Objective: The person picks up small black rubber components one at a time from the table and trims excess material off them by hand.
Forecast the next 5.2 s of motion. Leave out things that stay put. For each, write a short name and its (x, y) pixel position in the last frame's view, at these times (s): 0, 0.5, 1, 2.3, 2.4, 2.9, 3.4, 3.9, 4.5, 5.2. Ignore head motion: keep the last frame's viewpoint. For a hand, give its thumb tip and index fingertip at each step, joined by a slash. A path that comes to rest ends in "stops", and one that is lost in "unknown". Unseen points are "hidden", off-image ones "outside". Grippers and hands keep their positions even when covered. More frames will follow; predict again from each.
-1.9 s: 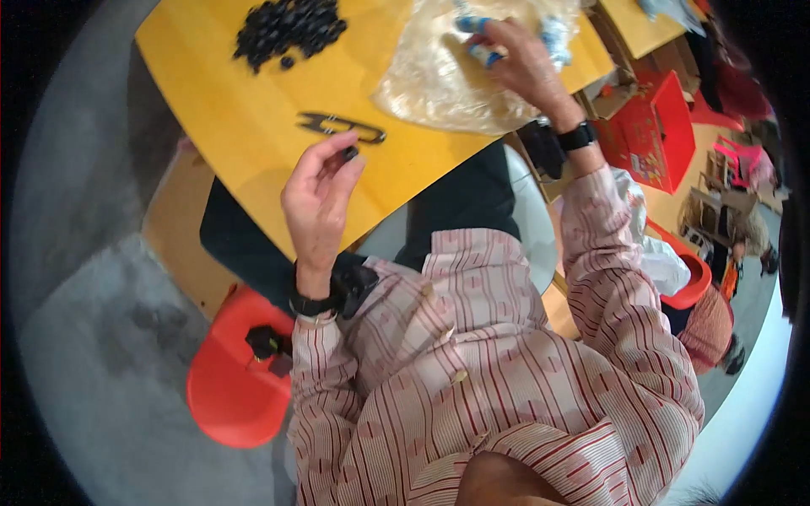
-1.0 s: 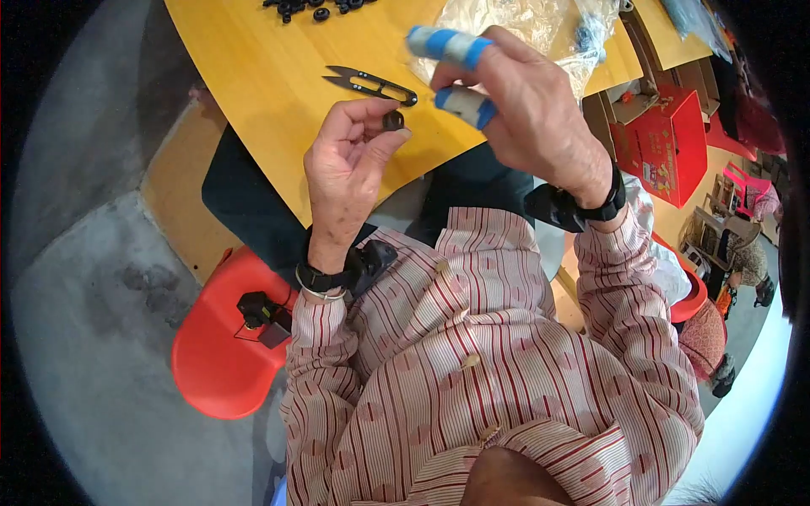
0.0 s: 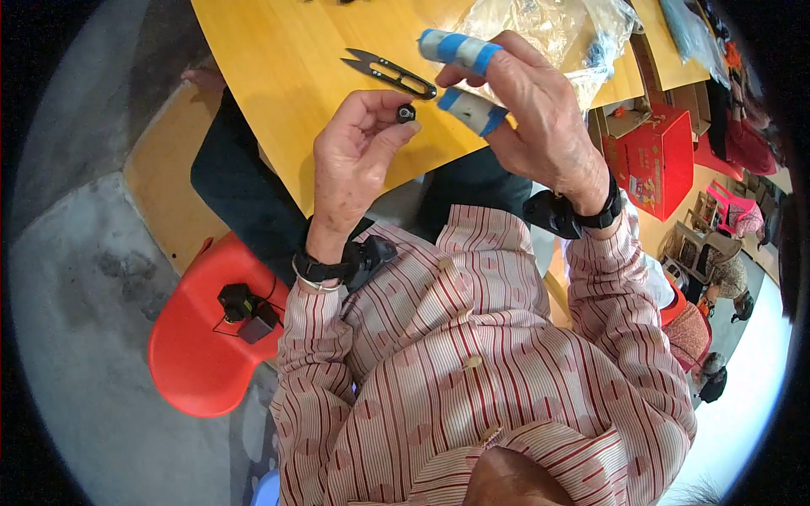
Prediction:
small black rubber cap: (405, 113) (395, 111) (386, 110) (375, 109) (362, 105) (364, 106) (364, 107) (358, 104) (354, 103) (411, 104)
small black rubber ring: hidden hidden hidden hidden hidden (416, 46) hidden hidden (380, 112) (432, 121)
left hand: (407, 129)/(405, 103) (392, 123)/(389, 101) (386, 124)/(382, 99) (387, 118)/(373, 101) (379, 114)/(364, 98) (374, 116)/(359, 99) (374, 116)/(359, 100) (372, 114)/(354, 96) (367, 114)/(349, 94) (421, 122)/(411, 94)
right hand: (461, 106)/(441, 59) (449, 141)/(397, 116) (444, 127)/(413, 90) (396, 7)/outside (400, 50)/(385, 16) (442, 49)/(427, 27) (430, 54)/(402, 39) (410, 78)/(393, 37) (393, 124)/(379, 85) (446, 138)/(445, 83)

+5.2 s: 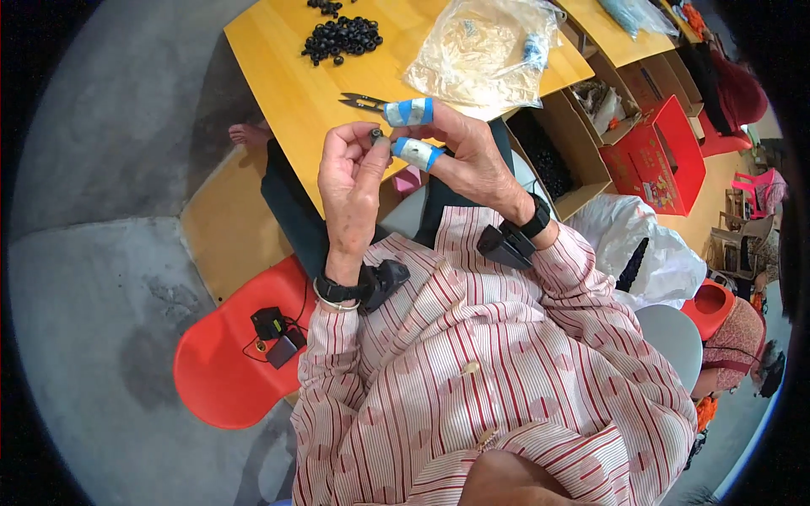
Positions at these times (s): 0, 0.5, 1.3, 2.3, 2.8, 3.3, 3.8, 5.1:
small black rubber cap: (376, 134) (394, 148) (397, 150) (398, 159) (397, 161) (398, 152) hidden hidden
small black rubber ring: (391, 142) (403, 137) (402, 147) (404, 155) (403, 157) (398, 150) hidden hidden
left hand: (383, 144)/(376, 128) (410, 154)/(389, 141) (408, 159)/(385, 146) (402, 165)/(396, 150) (400, 167)/(396, 157) (398, 164)/(397, 154) (406, 166)/(410, 156) (416, 174)/(417, 165)
right hand: (404, 152)/(394, 115) (418, 139)/(408, 102) (414, 140)/(402, 112) (415, 154)/(399, 124) (413, 154)/(401, 126) (442, 163)/(417, 127) (434, 166)/(412, 135) (437, 182)/(431, 160)

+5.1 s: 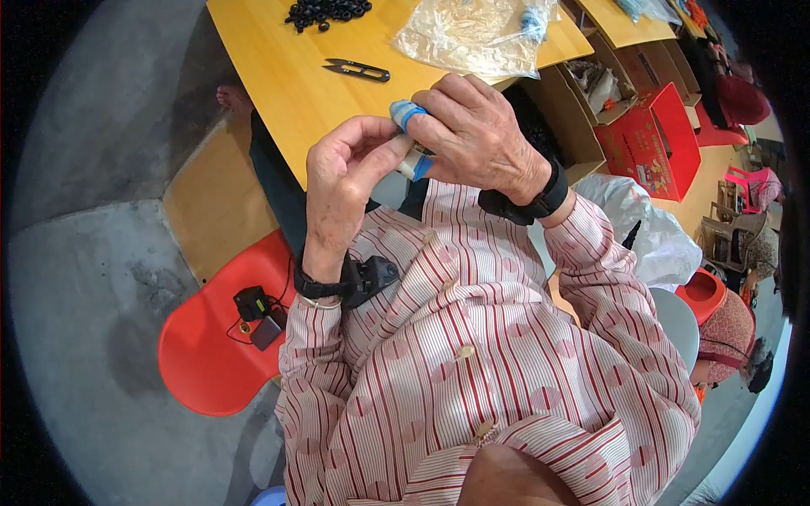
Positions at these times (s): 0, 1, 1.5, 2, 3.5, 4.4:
small black rubber ring: hidden hidden hidden (407, 138) (424, 149) (418, 141)
left hand: (401, 141)/(402, 133) (398, 145)/(404, 140) (395, 145)/(400, 139) (381, 139)/(398, 134) (406, 145)/(411, 139) (403, 154)/(411, 138)
right hand: (423, 152)/(418, 127) (420, 159)/(422, 137) (418, 161)/(419, 140) (414, 153)/(427, 129) (430, 158)/(430, 135) (428, 156)/(410, 112)

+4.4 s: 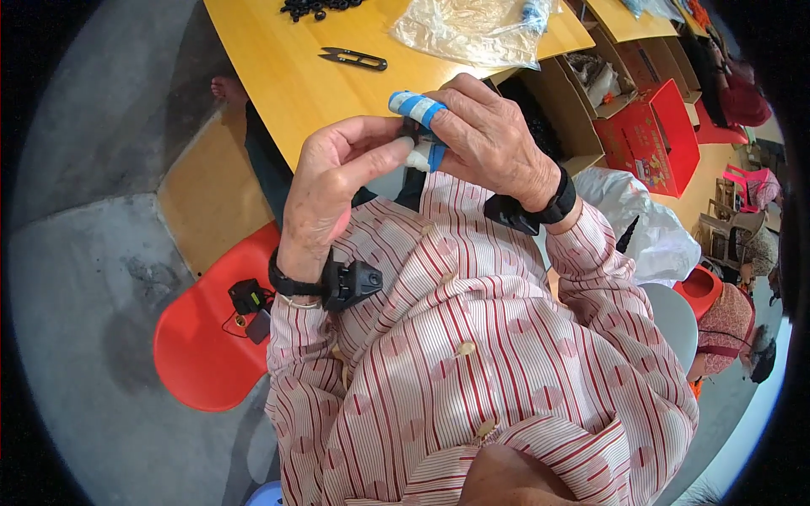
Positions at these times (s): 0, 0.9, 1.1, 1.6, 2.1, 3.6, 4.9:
small black rubber cap: (411, 129) (414, 131) (418, 130) (415, 132) (421, 137) (414, 160) (401, 137)
small black rubber ring: (415, 129) (419, 132) (420, 130) (419, 133) (425, 138) (414, 157) (404, 136)
left hand: (399, 142)/(408, 127) (405, 138)/(409, 131) (400, 133)/(408, 123) (398, 130)/(410, 120) (408, 136)/(416, 131) (435, 200)/(420, 123) (388, 146)/(402, 140)
right hand: (425, 145)/(406, 99) (421, 149)/(406, 106) (416, 145)/(400, 100) (419, 147)/(401, 99) (425, 155)/(410, 106) (417, 183)/(420, 135) (420, 162)/(408, 122)

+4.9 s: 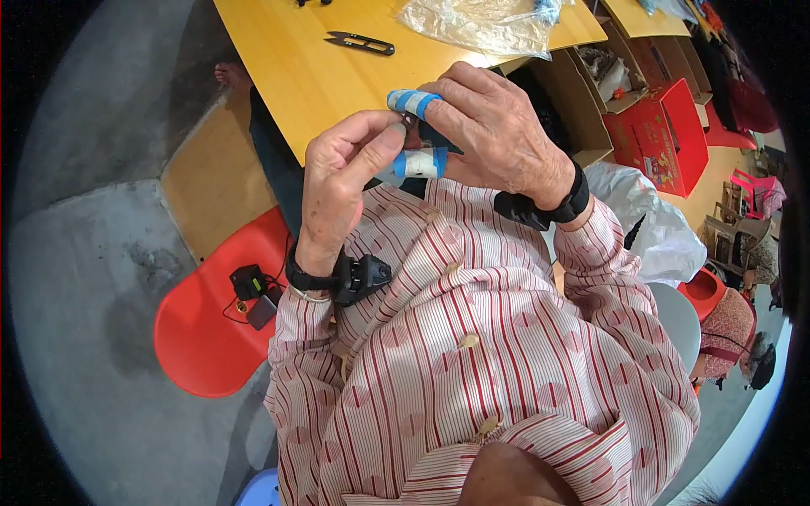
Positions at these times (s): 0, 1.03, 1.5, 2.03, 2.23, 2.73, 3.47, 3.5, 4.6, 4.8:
small black rubber cap: (409, 121) hidden hidden (397, 120) (403, 121) (413, 116) (407, 150) (407, 153) (404, 135) (401, 131)
small black rubber ring: (411, 120) hidden hidden (399, 117) (406, 119) (418, 113) (425, 139) (424, 140) (407, 132) (404, 128)
left hand: (395, 131)/(409, 125) (404, 141)/(408, 131) (392, 136)/(405, 128) (380, 136)/(397, 120) (384, 132)/(402, 116) (396, 128)/(414, 116) (396, 154)/(412, 127) (395, 155)/(412, 129) (395, 147)/(407, 127) (393, 145)/(406, 118)
right hand: (428, 148)/(416, 106) (428, 142)/(410, 101) (426, 145)/(405, 102) (424, 119)/(402, 74) (420, 122)/(396, 81) (434, 120)/(409, 78) (448, 140)/(419, 97) (447, 141)/(419, 102) (444, 119)/(420, 111) (430, 128)/(406, 111)

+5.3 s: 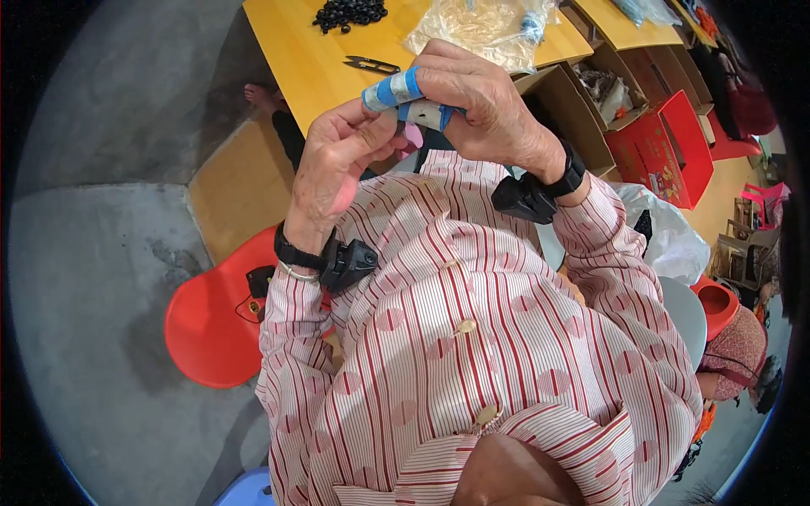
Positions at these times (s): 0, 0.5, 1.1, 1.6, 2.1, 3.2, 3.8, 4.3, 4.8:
small black rubber cap: (393, 114) (386, 107) (410, 105) (414, 107) (418, 109) (426, 137) (429, 128) (536, 86) hidden
small black rubber ring: (396, 110) (389, 103) (413, 105) (415, 107) (418, 109) (426, 137) (429, 128) (536, 86) hidden
left hand: (385, 115)/(403, 109) (370, 101)/(388, 101) (392, 99)/(409, 97) (399, 103)/(415, 103) (398, 112)/(399, 88) (442, 190)/(431, 99) (447, 173)/(433, 94) (400, 139)/(395, 105) (344, 66)/(343, 63)
right hand: (438, 109)/(404, 97) (422, 124)/(404, 81) (420, 119)/(421, 91) (420, 128)/(423, 99) (424, 130)/(432, 98) (424, 158)/(429, 118) (427, 151)/(432, 116) (531, 95)/(543, 88) (583, 125)/(583, 112)

